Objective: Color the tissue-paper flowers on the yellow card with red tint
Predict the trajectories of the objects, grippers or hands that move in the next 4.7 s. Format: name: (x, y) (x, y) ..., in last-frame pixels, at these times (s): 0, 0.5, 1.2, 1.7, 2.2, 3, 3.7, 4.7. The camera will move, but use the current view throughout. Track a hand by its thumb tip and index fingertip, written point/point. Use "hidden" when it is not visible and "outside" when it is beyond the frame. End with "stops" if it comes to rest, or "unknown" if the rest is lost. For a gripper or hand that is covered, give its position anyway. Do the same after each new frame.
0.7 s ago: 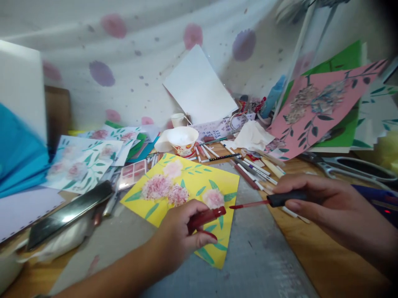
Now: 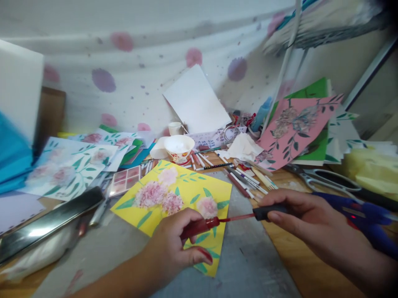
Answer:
tint applicator wand with black cap: (257, 214) (228, 246) (289, 190) (293, 188) (296, 187) (296, 187) (300, 187) (303, 186)
red tint tube: (200, 227) (202, 247) (250, 193) (253, 190) (256, 188) (256, 189) (260, 190) (262, 190)
yellow card with tissue-paper flowers: (178, 209) (178, 209) (178, 209) (178, 209) (178, 209) (182, 209) (186, 205) (187, 205)
left hand: (213, 261)/(201, 232) outside/(210, 245) (206, 203)/(202, 200) (211, 201)/(210, 195) (207, 197)/(205, 194) (206, 204)/(205, 201) (216, 193)/(212, 191) (216, 196)/(212, 194)
right hand: (265, 214)/(261, 211) (228, 256)/(222, 252) (294, 188)/(289, 185) (301, 186)/(296, 184) (307, 184)/(301, 181) (309, 184)/(302, 180) (312, 183)/(305, 181) (317, 182)/(310, 178)

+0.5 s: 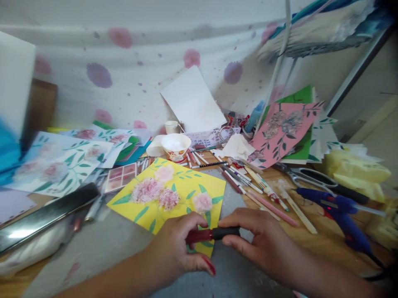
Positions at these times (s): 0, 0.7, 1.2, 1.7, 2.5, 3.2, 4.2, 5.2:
tint applicator wand with black cap: (221, 233) (276, 184) (279, 182) (282, 181) (282, 182) (285, 181) (288, 180) (227, 196)
red tint tube: (198, 236) (242, 187) (245, 184) (248, 183) (248, 183) (251, 184) (253, 184) (208, 214)
yellow card with tissue-paper flowers: (173, 204) (173, 204) (173, 204) (173, 204) (178, 204) (183, 200) (183, 200) (167, 201)
left hand: (217, 279)/(205, 235) (202, 198)/(198, 195) (207, 196)/(205, 191) (202, 193)/(201, 190) (202, 199)/(200, 196) (211, 189)/(208, 187) (211, 192)/(208, 190) (223, 231)/(216, 225)
right hand: (222, 242)/(216, 239) (280, 182)/(276, 180) (286, 180)/(282, 179) (291, 178)/(286, 176) (292, 179)/(287, 175) (295, 177)/(289, 176) (298, 176)/(294, 173) (256, 194)/(247, 181)

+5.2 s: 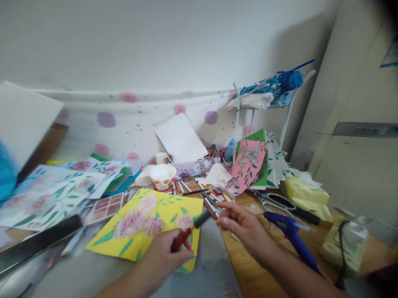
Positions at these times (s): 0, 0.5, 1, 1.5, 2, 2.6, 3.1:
tint applicator wand with black cap: (199, 221) (165, 195) (161, 187) (153, 188) (152, 188) (152, 186) (163, 189)
red tint tube: (181, 239) (157, 218) (155, 214) (151, 213) (151, 214) (150, 214) (155, 217)
white tissue: (218, 175) (218, 175) (183, 245) (174, 254) (172, 253) (198, 219) (184, 253)
left hand: (191, 255)/(187, 251) (169, 220)/(167, 220) (168, 222)/(162, 211) (166, 227)/(160, 221) (166, 226)/(160, 219) (166, 220)/(158, 215) (166, 219)/(165, 217)
right hand: (220, 218)/(216, 207) (219, 170)/(221, 166) (168, 222)/(162, 225) (153, 230)/(150, 231) (152, 229)/(149, 230) (188, 200)/(187, 195) (161, 226)/(156, 228)

